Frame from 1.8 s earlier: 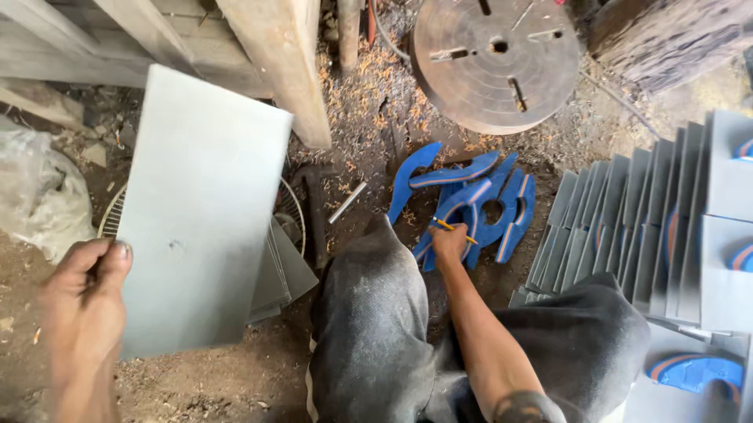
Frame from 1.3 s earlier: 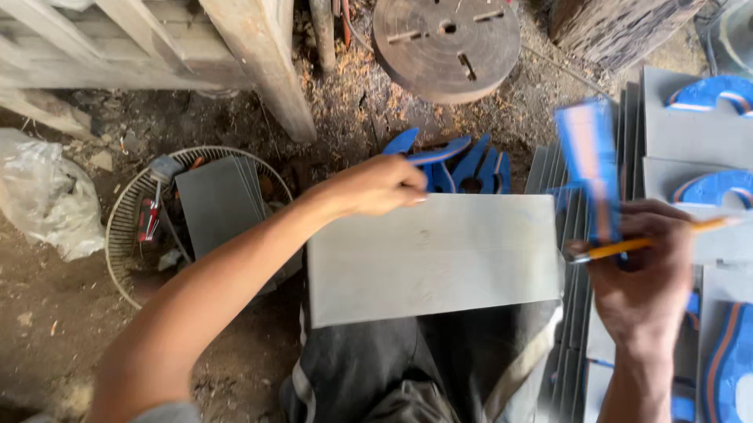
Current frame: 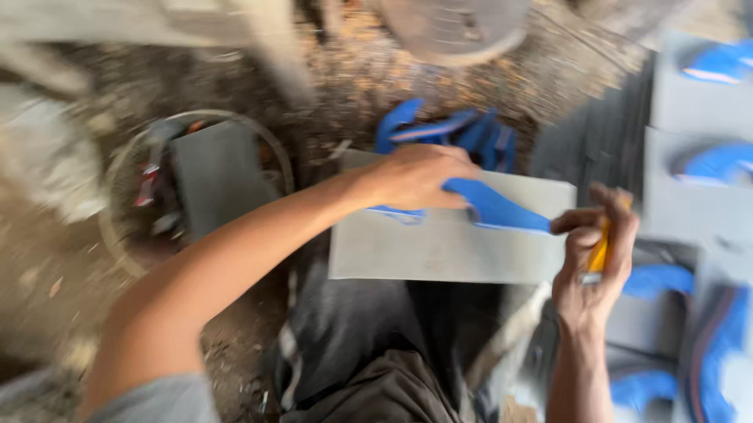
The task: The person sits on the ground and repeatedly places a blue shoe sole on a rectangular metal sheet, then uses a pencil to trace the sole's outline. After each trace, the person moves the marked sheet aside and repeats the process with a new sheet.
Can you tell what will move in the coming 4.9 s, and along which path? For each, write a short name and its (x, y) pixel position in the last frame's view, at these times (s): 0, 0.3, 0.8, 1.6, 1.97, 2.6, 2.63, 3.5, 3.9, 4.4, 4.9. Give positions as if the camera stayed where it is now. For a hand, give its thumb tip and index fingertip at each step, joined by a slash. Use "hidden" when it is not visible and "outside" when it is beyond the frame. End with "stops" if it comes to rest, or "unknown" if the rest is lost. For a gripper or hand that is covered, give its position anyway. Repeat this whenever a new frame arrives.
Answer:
yellow pencil: (601, 244) (679, 276) (622, 279) (585, 266) (580, 262) (566, 267) (556, 267) (527, 259) (529, 259) (505, 266) (466, 244)
left hand: (461, 206)/(476, 179) (454, 209)/(464, 181) (454, 207)/(462, 177) (447, 211)/(459, 178) (444, 210)/(456, 177) (441, 209)/(451, 176) (441, 209)/(451, 176) (451, 210)/(459, 182) (453, 211)/(460, 182) (456, 208)/(466, 179) (463, 209)/(477, 177)
right hand: (590, 226)/(597, 196) (697, 259)/(651, 236) (608, 263)/(592, 254) (558, 245)/(549, 245) (552, 243)/(545, 241) (540, 248)/(533, 247) (534, 247)/(527, 246) (499, 240)/(498, 237) (500, 240)/(499, 237) (479, 246)/(474, 247) (438, 227)/(436, 226)

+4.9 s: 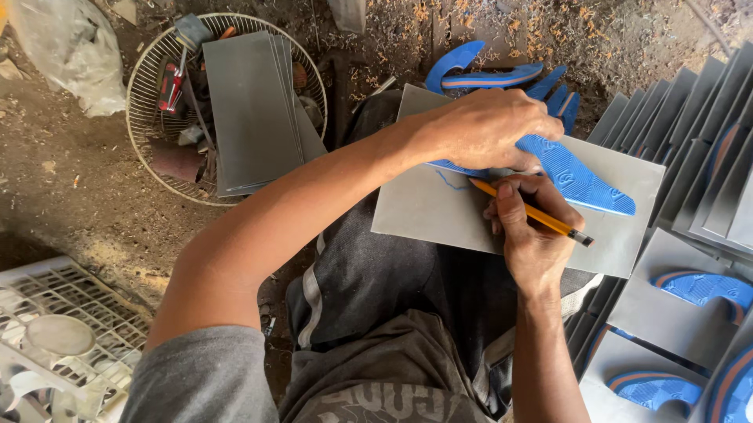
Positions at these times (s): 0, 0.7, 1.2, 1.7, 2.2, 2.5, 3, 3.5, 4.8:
gray rectangular metal sheet: (515, 183) (515, 182) (512, 181) (512, 180) (673, 274) (698, 376) (649, 343) hidden hidden
blue shoe sole: (535, 155) (533, 153) (535, 155) (532, 152) (654, 234) (678, 357) (631, 334) hidden hidden
yellow pencil: (531, 211) (534, 212) (487, 202) (491, 211) (691, 391) outside (703, 391) hidden (651, 155)
gray rectangular metal sheet: (251, 110) (251, 110) (251, 110) (251, 110) (251, 110) (251, 110) (251, 110) (251, 110) (285, 37)
blue shoe sole: (498, 114) (498, 114) (498, 114) (498, 114) (498, 114) (498, 114) (498, 114) (498, 114) (616, 109)
left hand: (531, 171)/(555, 136) (528, 170)/(552, 140) (529, 169)/(554, 137) (533, 170)/(557, 130) (642, 239)/(626, 227) (675, 372)/(658, 362) (630, 348)/(615, 337) (431, 140)/(439, 128) (235, 13)/outside
right hand: (503, 186)/(498, 185) (506, 187)/(502, 188) (464, 185)/(462, 180) (464, 193)/(461, 192) (651, 376)/(685, 354) (742, 397)/outside (670, 369)/(704, 376) (627, 203)/(640, 198) (620, 138)/(630, 136)

